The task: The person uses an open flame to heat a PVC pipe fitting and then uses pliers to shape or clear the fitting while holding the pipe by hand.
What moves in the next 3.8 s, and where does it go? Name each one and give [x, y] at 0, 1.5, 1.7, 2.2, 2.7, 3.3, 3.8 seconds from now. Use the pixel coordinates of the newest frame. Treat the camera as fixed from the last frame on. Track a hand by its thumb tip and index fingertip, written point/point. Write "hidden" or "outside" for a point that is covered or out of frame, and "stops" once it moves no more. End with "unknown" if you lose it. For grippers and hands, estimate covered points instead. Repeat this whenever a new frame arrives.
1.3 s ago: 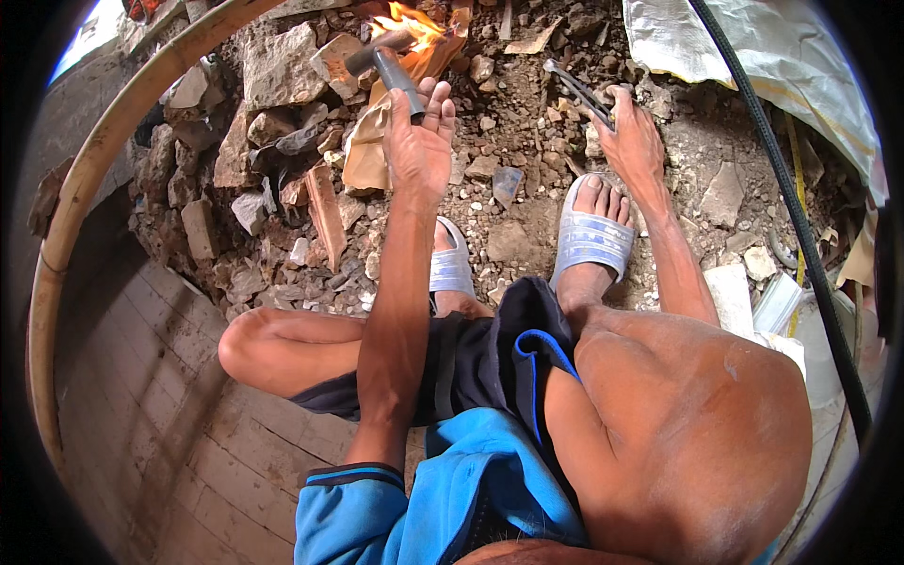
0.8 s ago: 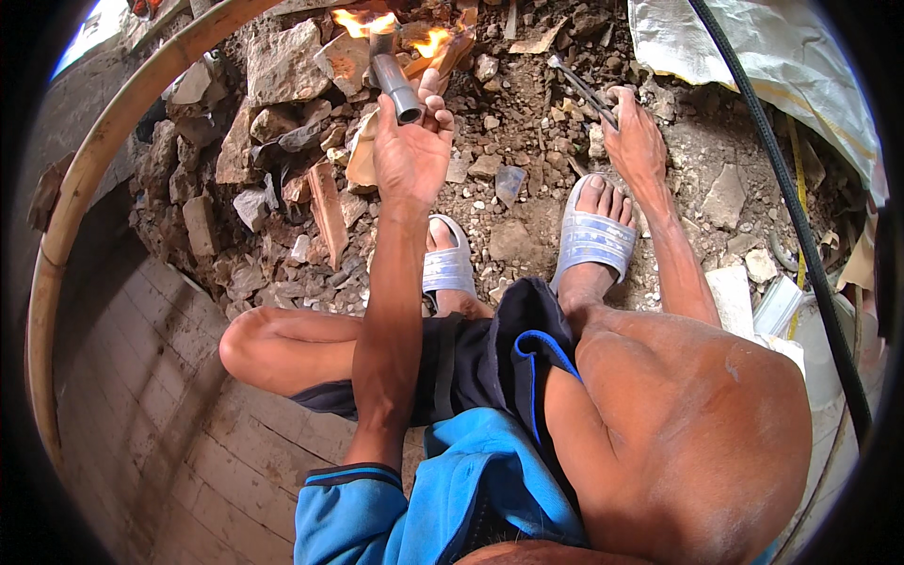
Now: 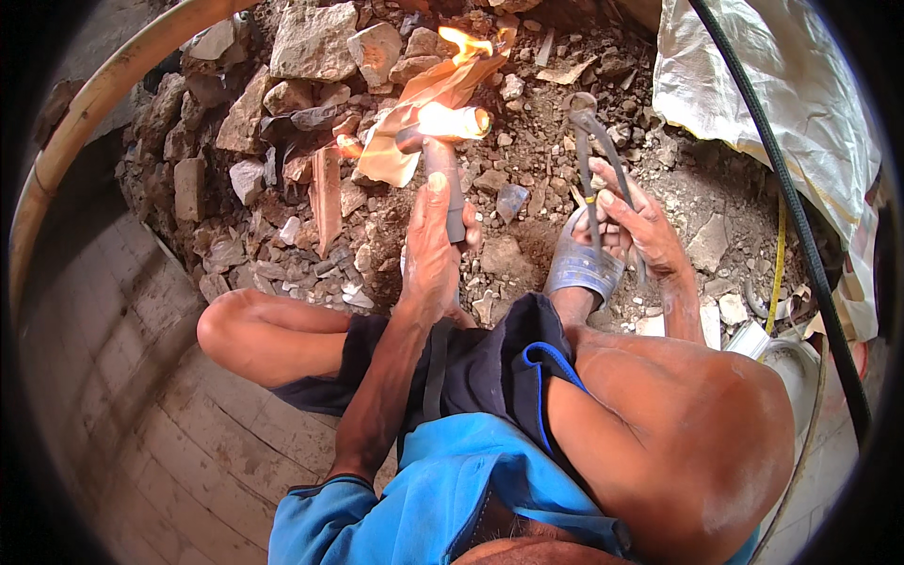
gray PVC tee fitting: [442, 155] [442, 189] [446, 189] [436, 188] [444, 192] [450, 241] [473, 297]
metal pincer pliers: [597, 160] [566, 188] [572, 189] [562, 201] [556, 191] [562, 225] [593, 262]
left hand: [435, 183]/[458, 179] [426, 202]/[461, 201] [428, 207]/[465, 202] [428, 212]/[456, 225] [443, 215]/[460, 238] [455, 211]/[477, 250] [469, 273]/[489, 323]
right hand: [605, 195]/[590, 169] [587, 224]/[577, 182] [594, 227]/[583, 181] [596, 239]/[572, 194] [609, 234]/[568, 185] [611, 233]/[599, 199] [627, 235]/[605, 213]

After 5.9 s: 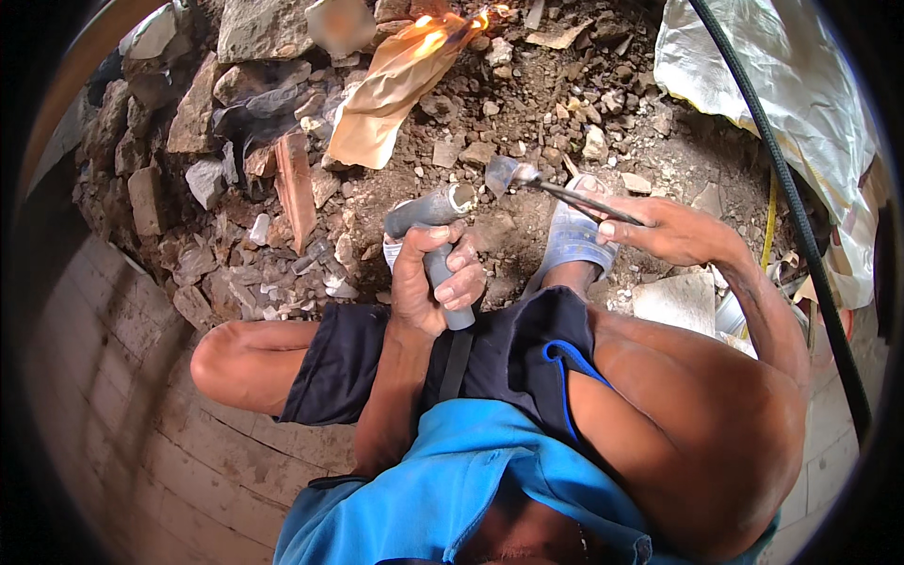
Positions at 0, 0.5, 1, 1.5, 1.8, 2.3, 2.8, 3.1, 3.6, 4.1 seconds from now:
gray PVC tee fitting: [431, 233] [432, 237] [444, 234] [459, 219] [495, 308] [362, 323] [413, 241] [434, 241] [477, 299] [467, 362]
metal pincer pliers: [582, 201] [585, 237] [590, 248] [588, 225] [609, 251] [707, 143] [599, 207] [566, 228] [589, 262] [578, 322]
left hand: [433, 229]/[449, 241] [459, 245]/[471, 239] [465, 241]/[476, 251] [494, 229]/[494, 238] [510, 323]/[512, 324] [429, 329]/[444, 328] [434, 245]/[442, 267] [461, 250]/[466, 266] [491, 301]/[510, 303] [437, 371]/[486, 324]
right hand: [610, 235]/[590, 212] [617, 261]/[597, 253] [611, 271]/[600, 286] [608, 265]/[608, 285] [654, 247]/[649, 223] [694, 195]/[668, 176] [634, 243]/[619, 210] [603, 261]/[578, 225] [630, 284]/[618, 254] [615, 387]/[632, 335]

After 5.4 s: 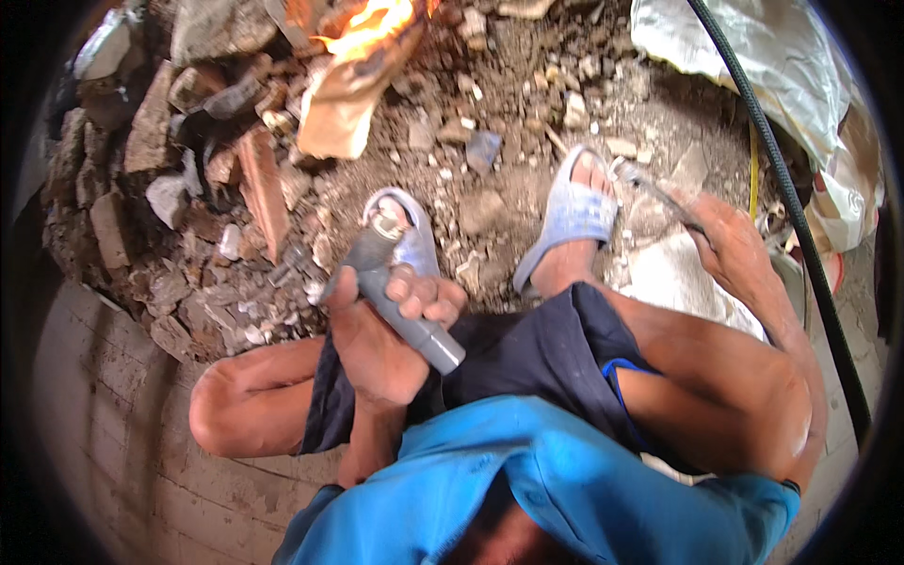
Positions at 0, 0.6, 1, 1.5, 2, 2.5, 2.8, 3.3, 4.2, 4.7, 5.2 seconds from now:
gray PVC tee fitting: [379, 280] [450, 257] [463, 259] [464, 258] [335, 88] [325, 87] [320, 78] [335, 84] [425, 49] stops
metal pincer pliers: [667, 201] [565, 179] [571, 192] [572, 201] [543, 165] [540, 176] [542, 173] [543, 177] stops
left hand: [335, 262]/[394, 258] [413, 234]/[468, 254] [435, 231]/[479, 278] [434, 236]/[484, 273] [338, 79]/[352, 87] [353, 89]/[353, 91] [347, 77]/[340, 81] [371, 85]/[333, 105] [413, 84]/[435, 72] [402, 85]/[425, 76] [409, 89]/[430, 81]
right hand: [696, 232]/[678, 187] [627, 171]/[561, 150] [625, 197]/[571, 174] [625, 223]/[576, 195] [571, 195]/[545, 144] [570, 202]/[543, 156] [567, 200]/[543, 155] [567, 202]/[540, 153] [572, 211]/[553, 168] stops

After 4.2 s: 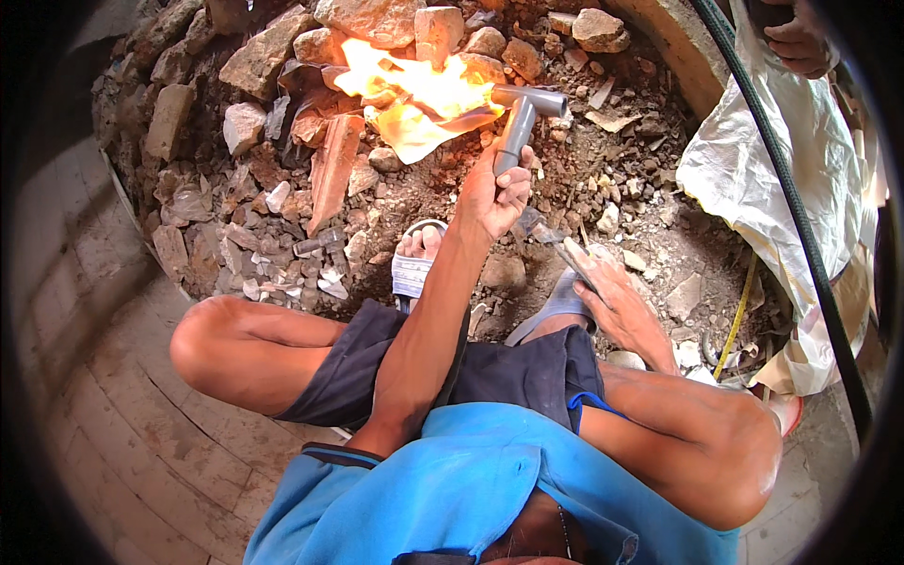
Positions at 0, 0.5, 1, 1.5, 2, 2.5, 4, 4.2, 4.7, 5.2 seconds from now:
gray PVC tee fitting: [520, 119] [516, 119] [516, 123] [494, 113] [504, 118] [450, 136] [488, 134] [476, 128] [475, 125] [480, 112]
left hand: [498, 142]/[519, 140] [489, 139]/[509, 140] [492, 144]/[510, 145] [474, 139]/[493, 140] [476, 143]/[507, 145] [481, 151]/[476, 143] [464, 160]/[490, 157] [456, 157]/[479, 152] [459, 154]/[480, 147] [464, 129]/[498, 121]

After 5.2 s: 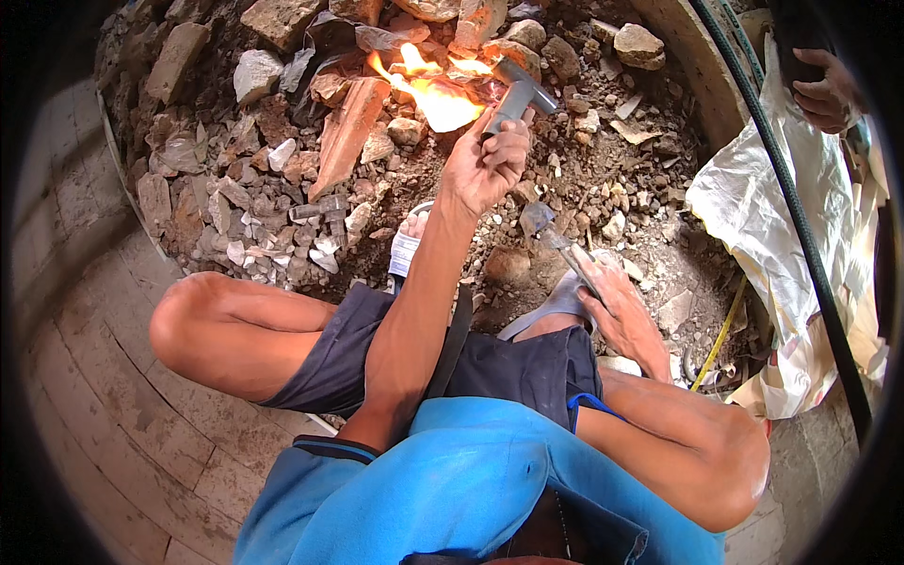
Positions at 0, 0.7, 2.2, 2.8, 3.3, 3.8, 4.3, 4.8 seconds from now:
gray PVC tee fitting: [516, 100] [520, 98] [498, 202] [521, 235] [520, 246] [521, 257] [515, 283] [517, 291]
metal pincer pliers: [578, 267] [577, 265] [621, 246] [612, 265] [618, 266] [610, 274] [597, 303] [597, 305]
left hand: [496, 113]/[531, 112] [506, 123]/[537, 103] [501, 226]/[496, 228] [516, 276]/[502, 255] [517, 278]/[513, 265] [519, 274]/[516, 285] [525, 319]/[506, 304] [514, 338]/[513, 314]
right hand: [588, 299]/[585, 255] [588, 297]/[584, 254] [637, 274]/[627, 234] [632, 296]/[612, 266] [657, 298]/[629, 276] [648, 302]/[611, 275] [633, 309]/[618, 280] [628, 302]/[614, 281]

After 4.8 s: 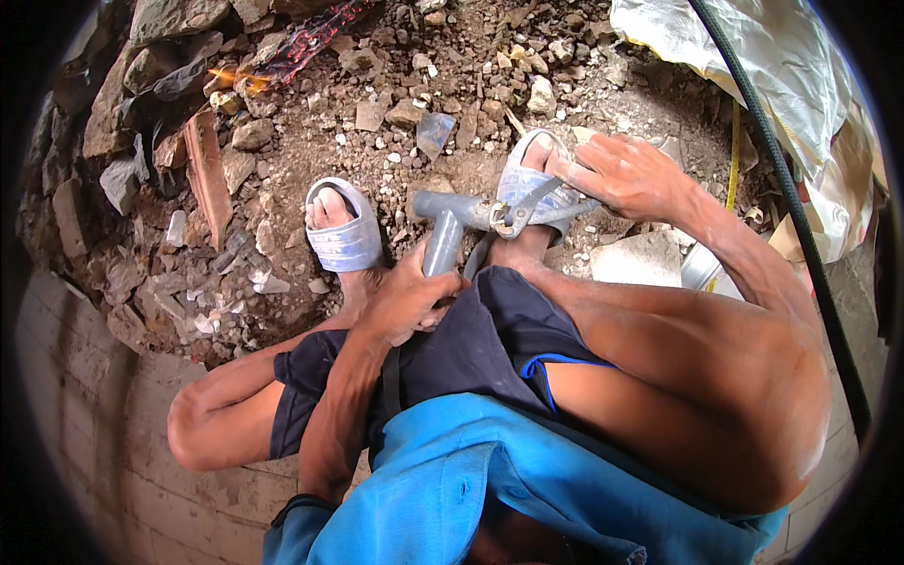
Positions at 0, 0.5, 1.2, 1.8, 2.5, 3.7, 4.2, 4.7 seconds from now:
gray PVC tee fitting: [448, 229] [452, 227] [430, 172] [438, 193] [433, 206] [399, 183] [411, 150] [398, 139]
metal pincer pliers: [554, 202] [552, 198] [541, 141] [543, 141] [541, 157] [538, 127] [534, 170] [539, 167]
left hand: [464, 285]/[458, 254] [460, 283]/[458, 255] [426, 180]/[453, 197] [436, 192]/[460, 212] [435, 205]/[444, 229] [407, 193]/[410, 224] [429, 172]/[422, 178] [427, 163]/[396, 158]
right hand: [593, 183]/[562, 165] [593, 177]/[553, 159] [598, 145]/[540, 119] [592, 143]/[529, 130] [583, 154]/[534, 146] [566, 156]/[550, 129] [568, 180]/[521, 169] [551, 183]/[532, 184]

